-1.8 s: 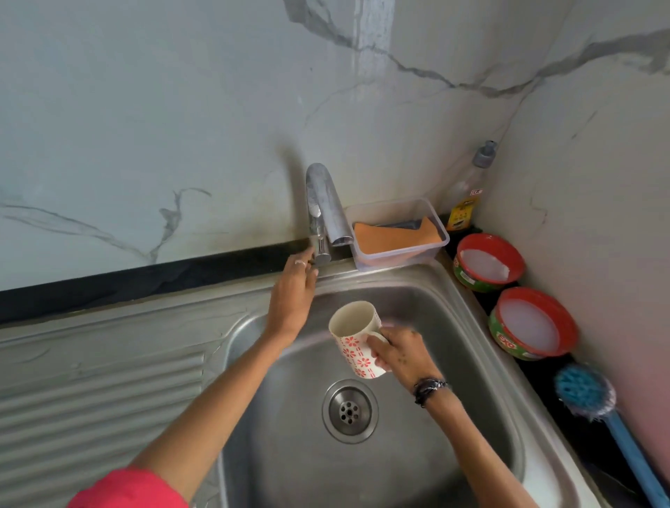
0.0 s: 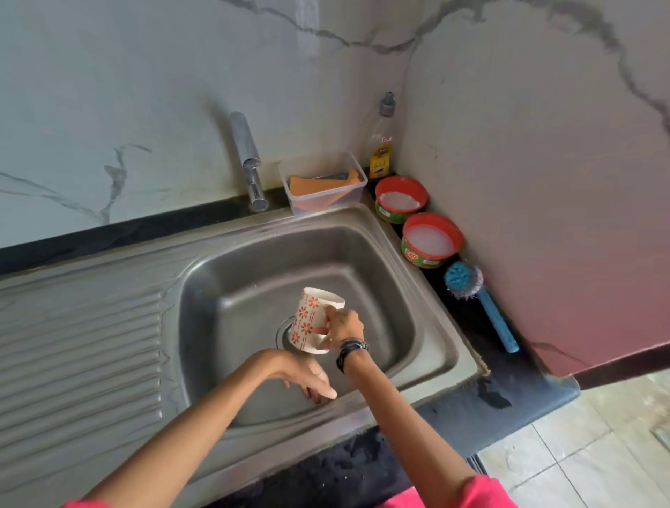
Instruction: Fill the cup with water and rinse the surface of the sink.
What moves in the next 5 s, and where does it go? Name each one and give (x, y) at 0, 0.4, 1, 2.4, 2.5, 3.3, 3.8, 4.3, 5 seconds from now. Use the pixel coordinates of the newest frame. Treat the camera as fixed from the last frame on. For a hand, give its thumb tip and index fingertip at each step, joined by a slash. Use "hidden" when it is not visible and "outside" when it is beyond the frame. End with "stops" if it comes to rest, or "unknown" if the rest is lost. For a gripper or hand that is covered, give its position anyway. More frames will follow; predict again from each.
white mug with red flowers: hidden hidden (346, 330) (276, 229) (276, 228) (269, 246) (272, 247) (269, 251) (274, 252)
left hand: (340, 393)/(332, 399) (300, 421)/(306, 408) (301, 416)/(302, 408) (243, 203)/(252, 207) (243, 204)/(253, 206) (244, 205)/(252, 208) (245, 205)/(252, 208) (243, 205)/(245, 204) (242, 205)/(245, 205)

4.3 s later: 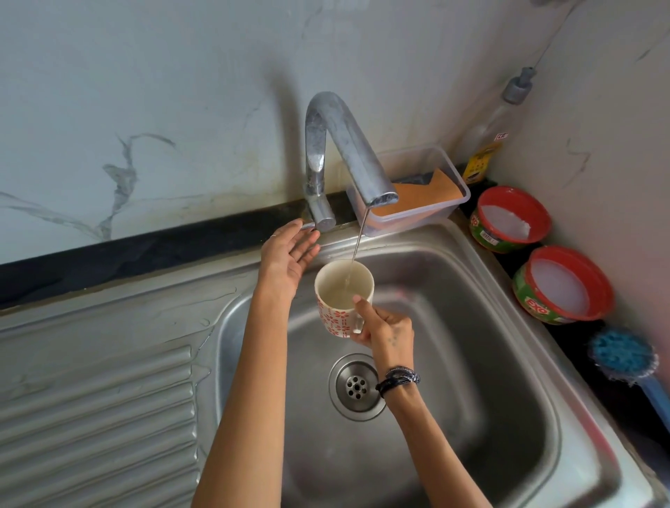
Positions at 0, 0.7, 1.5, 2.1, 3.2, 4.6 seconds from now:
white mug with red flowers: (344, 297) (352, 298) (351, 300) (353, 308) (358, 296) (357, 278)
left hand: (303, 223)/(305, 221) (302, 224)/(303, 222) (305, 223)/(302, 224) (300, 222)/(302, 223) (302, 223)/(306, 224) (302, 218)/(300, 234)
right hand: (352, 297)/(356, 333) (363, 298)/(364, 335) (363, 297)/(365, 334) (364, 303)/(366, 338) (371, 292)/(373, 324) (371, 274)/(374, 307)

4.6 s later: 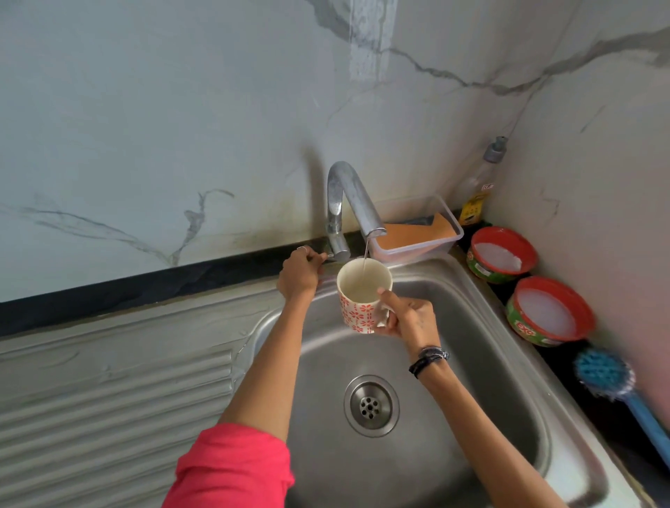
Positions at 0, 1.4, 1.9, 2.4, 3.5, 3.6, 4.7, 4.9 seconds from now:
white mug with red flowers: (364, 295) (355, 338) (384, 433) (410, 444) (406, 434) (406, 433) (281, 240) (281, 243)
chrome tap lever: (330, 257) (340, 247) stops
left hand: (323, 250)/(322, 263) (283, 407)/(285, 399) (315, 498)/(311, 494) outside (388, 496)/outside (383, 495)/outside (284, 295)/(245, 255) (287, 291)/(245, 256)
right hand: (376, 292)/(378, 319) (344, 333)/(344, 324) (377, 428)/(376, 410) (402, 451)/(395, 429) unknown

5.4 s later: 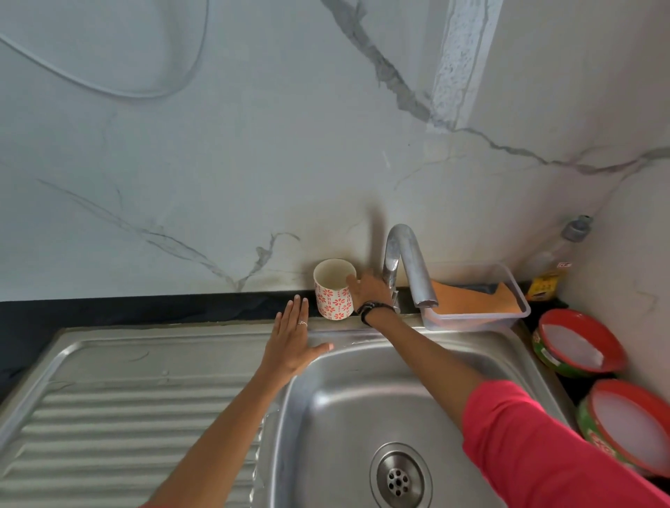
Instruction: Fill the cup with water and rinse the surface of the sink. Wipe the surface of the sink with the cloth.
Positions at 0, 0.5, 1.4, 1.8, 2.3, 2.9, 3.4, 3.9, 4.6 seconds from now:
orange cloth: hidden hidden (444, 299) (490, 275) (437, 407) (205, 429) (32, 334) (111, 345) (167, 347)
clear plastic container: (472, 299) (472, 299) (465, 298) (455, 303) (466, 300) stops
left hand: (333, 339)/(301, 293) (368, 356)/(371, 319) (428, 334)/(435, 326) (441, 312)/(442, 299) (359, 417)/(364, 378) (122, 455)/(99, 421) (65, 404)/(76, 385) (66, 401)/(75, 396) (138, 423)/(119, 378)
right hand: (351, 273)/(362, 280) (403, 330)/(398, 323) (457, 307)/(470, 290) (470, 263)/(464, 255) (420, 396)/(419, 363) (186, 427)/(192, 424) (41, 319)/(17, 308) (80, 353)/(56, 343) (147, 362)/(125, 339)

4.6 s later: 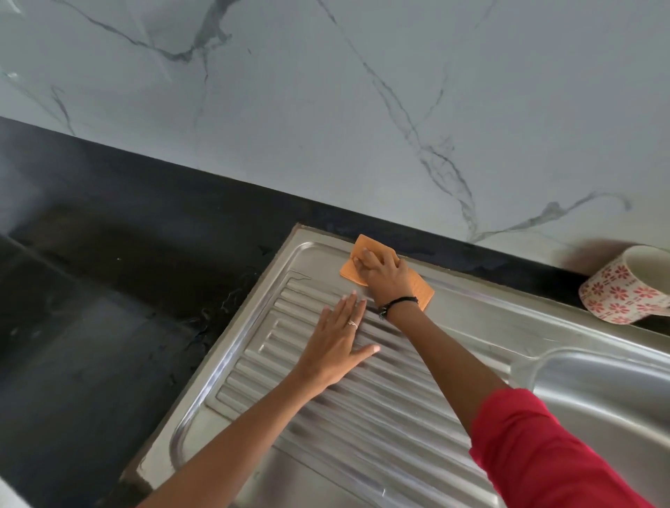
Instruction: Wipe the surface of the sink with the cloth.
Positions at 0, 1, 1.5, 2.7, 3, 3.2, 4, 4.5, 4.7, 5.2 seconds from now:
orange cloth: (385, 274) (540, 319) (621, 355) outside outside outside outside outside outside outside
left hand: (381, 345)/(363, 294) (569, 416)/(536, 348) (644, 445)/(616, 369) outside outside outside outside outside outside outside
right hand: (374, 285)/(358, 255) (550, 347)/(526, 309) (651, 381)/(601, 345) outside outside outside outside outside outside outside

